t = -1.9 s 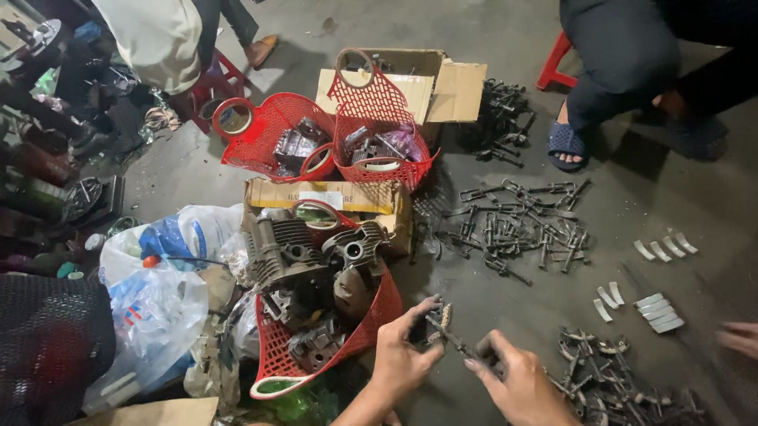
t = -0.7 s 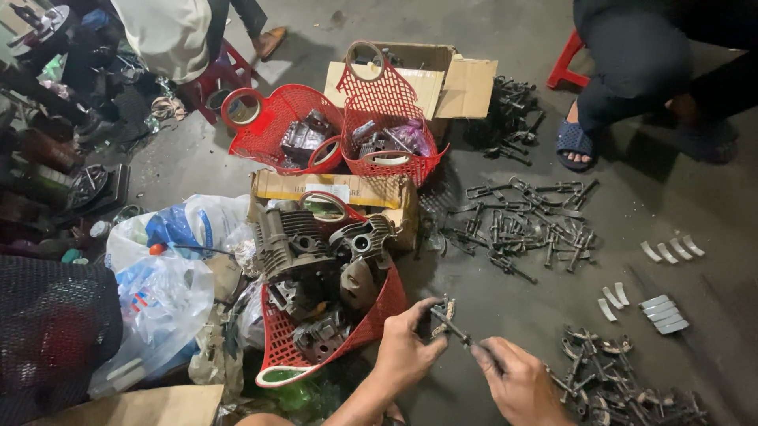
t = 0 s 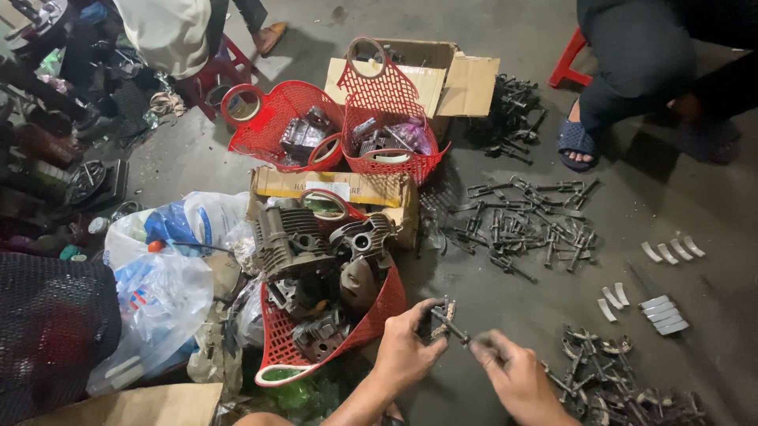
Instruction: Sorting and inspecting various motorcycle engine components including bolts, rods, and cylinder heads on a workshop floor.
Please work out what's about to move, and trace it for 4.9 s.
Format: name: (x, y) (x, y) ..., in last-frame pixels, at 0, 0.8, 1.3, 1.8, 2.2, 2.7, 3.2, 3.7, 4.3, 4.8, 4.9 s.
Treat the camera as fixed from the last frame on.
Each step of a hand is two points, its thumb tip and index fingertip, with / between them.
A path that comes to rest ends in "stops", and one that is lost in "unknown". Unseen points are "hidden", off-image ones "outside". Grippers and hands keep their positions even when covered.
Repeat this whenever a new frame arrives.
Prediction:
clamp bolt assembled with a curved shoe: (450, 325) (451, 326) (456, 336) (456, 340) (450, 333) (444, 330) (443, 324) (444, 344) (441, 336) (439, 331) (438, 329)
dark metal clutch shoe: hidden hidden hidden hidden hidden hidden (510, 323) (482, 350) (479, 342) (489, 343) (491, 342)
left hand: (443, 336)/(440, 302) (442, 338)/(439, 303) (445, 348)/(450, 310) (454, 350)/(450, 315) (442, 339)/(439, 317) (438, 332)/(440, 301) (434, 333)/(434, 314) (439, 355)/(442, 348) (439, 349)/(445, 331) (433, 340)/(438, 318) (431, 337)/(435, 313)
right hand: (474, 348)/(481, 346) (476, 359)/(481, 343) (470, 368)/(475, 372) (471, 365)/(472, 360) (507, 319)/(519, 317) (523, 340)/(528, 330) (483, 328)/(503, 309) (463, 352)/(477, 330) (464, 330)/(478, 326) (477, 325)/(482, 325) (480, 321)/(484, 324)

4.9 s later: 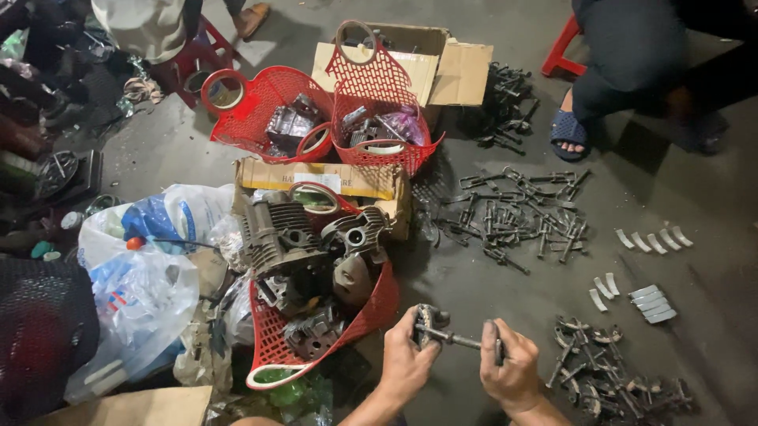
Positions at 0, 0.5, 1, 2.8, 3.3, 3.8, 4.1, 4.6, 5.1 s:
clamp bolt assembled with a curved shoe: (442, 335) (443, 334) (445, 327) (579, 318) hidden hidden hidden hidden hidden
dark metal clutch shoe: (497, 348) (506, 346) (505, 340) hidden hidden hidden (466, 294) (472, 281) (506, 306)
long bolt with U-shaped clamp: (507, 259) (507, 259) (507, 259) (507, 259) (507, 259) (509, 264) (514, 254) (536, 271) (536, 277)
left hand: (434, 343)/(438, 317) (435, 339)/(431, 300) (434, 332)/(435, 294) (485, 374)/(500, 367) unknown
right hand: (486, 326)/(489, 328) (497, 324)/(485, 345) (497, 321)/(491, 347) (566, 350)/(573, 335) (518, 269)/(529, 253) (510, 281)/(509, 286) (519, 284)/(513, 289) (542, 307)/(536, 317) (519, 301)/(525, 306)

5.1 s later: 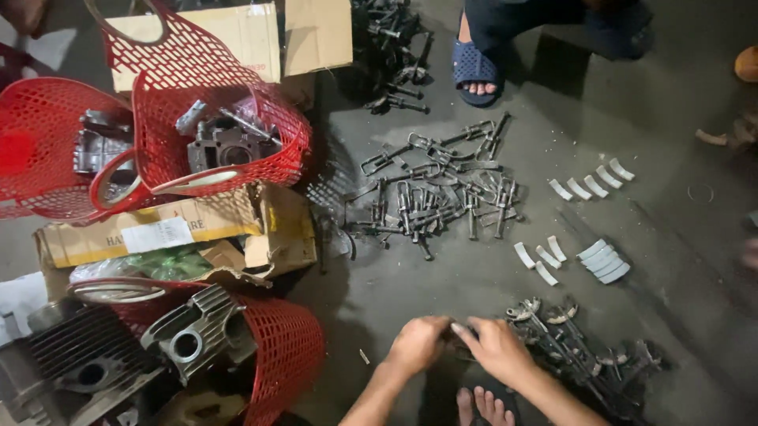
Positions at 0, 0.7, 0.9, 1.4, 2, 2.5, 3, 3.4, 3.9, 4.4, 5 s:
dark metal clutch shoe: (447, 334) (442, 328) (416, 305) (385, 312) (366, 316) (373, 318) (379, 320) (379, 319) (383, 316) (383, 315) (388, 319)
long bolt with U-shaped clamp: (462, 330) (465, 317) (432, 302) (389, 307) (389, 314) (397, 312) (399, 313) (397, 311) (403, 309) stops
pale curved lining strip: (616, 273) (616, 273) (616, 273) (616, 273) (617, 268) (458, 309) (421, 312) stops
pale curved lining strip: (546, 273) (546, 273) (546, 273) (546, 273) (546, 273) (546, 273) (546, 273) (546, 273) (546, 273) (546, 273) (462, 311)
left hand: (441, 339)/(447, 326) (455, 335)/(455, 332) (431, 314)/(430, 306) (399, 313)/(392, 306) (376, 309)/(377, 312) (382, 313)/(382, 312) (389, 315)/(389, 313) (391, 316)/(390, 312) (391, 317)/(386, 309) (391, 316)/(387, 307) (397, 318)/(392, 310)
right hand: (459, 327)/(469, 326) (470, 319)/(471, 294) (536, 278)/(539, 264) (631, 270)/(642, 253) (651, 291)/(641, 267) (485, 329)/(484, 310) (442, 328)/(441, 311) (435, 327)/(434, 311) (443, 323)/(444, 298) (548, 285)/(570, 273) (474, 327)/(477, 322)

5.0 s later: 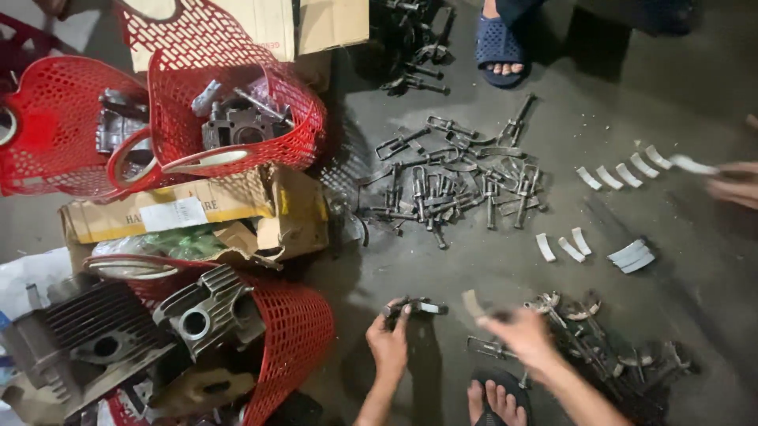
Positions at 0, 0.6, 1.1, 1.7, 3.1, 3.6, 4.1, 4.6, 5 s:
pale curved lining strip: (474, 305) (429, 317) (427, 312) (430, 307) (429, 302) hidden hidden hidden hidden
dark curved metal backing strip: hidden hidden (505, 207) (505, 207) (450, 300) (428, 302) stops
right hand: (486, 322)/(489, 316) (435, 316)/(435, 326) (433, 308)/(432, 320) (506, 221)/(514, 205) (464, 308)/(469, 292) (450, 316)/(440, 292) (438, 315)/(436, 294) (444, 312)/(437, 290) (438, 309)/(435, 291)

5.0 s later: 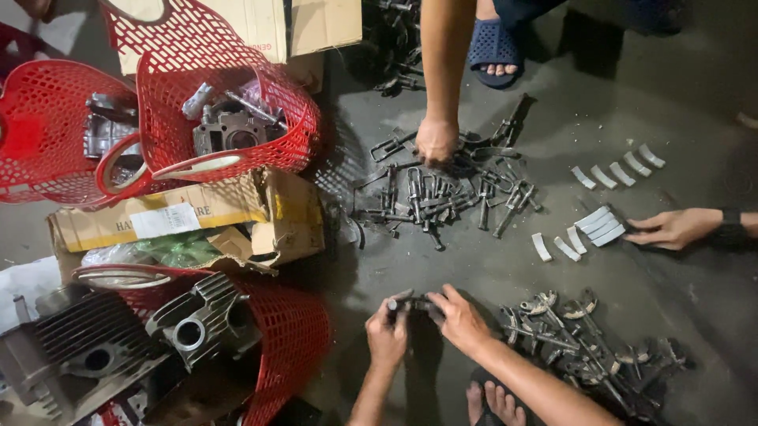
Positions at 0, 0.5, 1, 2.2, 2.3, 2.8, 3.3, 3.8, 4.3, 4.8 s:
dark metal clutch shoe: (397, 309) (393, 306) (399, 308) (413, 315) (411, 320) outside outside outside (402, 400) (394, 396)
long bolt with U-shaped clamp: (411, 304) (410, 302) (412, 303) (440, 323) (445, 327) outside outside outside (427, 421) (423, 419)
left hand: (406, 304)/(404, 295) (401, 301)/(396, 294) (406, 307)/(403, 290) (426, 318)/(416, 310) (425, 322)/(411, 306) outside outside outside outside/(387, 415) outside/(375, 400)
right hand: (434, 314)/(431, 296) (434, 318)/(430, 299) (434, 316)/(427, 298) (446, 338)/(450, 323) (454, 345)/(461, 328) outside/(448, 415) outside outside (424, 377)/(433, 366) (414, 373)/(416, 359)

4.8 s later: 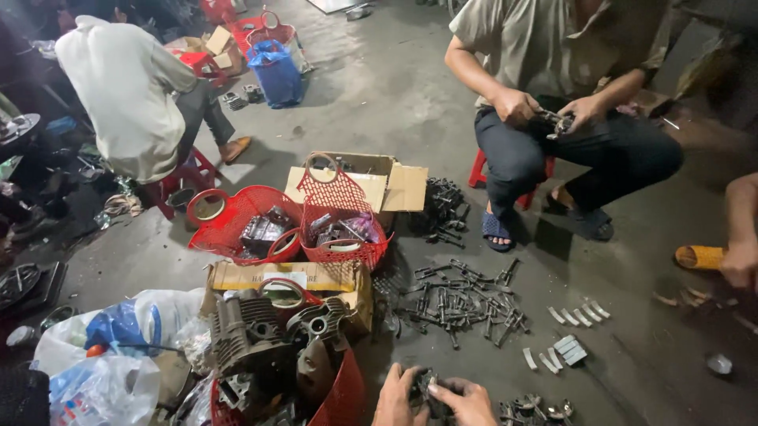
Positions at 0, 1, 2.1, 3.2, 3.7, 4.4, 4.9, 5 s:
dark metal clutch shoe: (424, 391) (416, 369) (421, 377) (388, 364) (388, 364) (392, 372) stops
long bolt with U-shaped clamp: (441, 409) (447, 398) (458, 407) (420, 381) (422, 382) (423, 393) stops
left hand: (421, 403)/(420, 369) (423, 387)/(423, 346) (430, 394)/(427, 353) (400, 377)/(397, 339) (397, 377)/(392, 340) (398, 388)/(397, 349) (400, 392)/(400, 352) (401, 391)/(402, 354)
right hand: (436, 389)/(436, 387) (436, 374)/(434, 367) (443, 373)/(438, 375) (437, 407)/(447, 398) (447, 394)/(451, 391) (440, 405)/(445, 405) (444, 399)/(448, 400) (434, 407)/(445, 396)

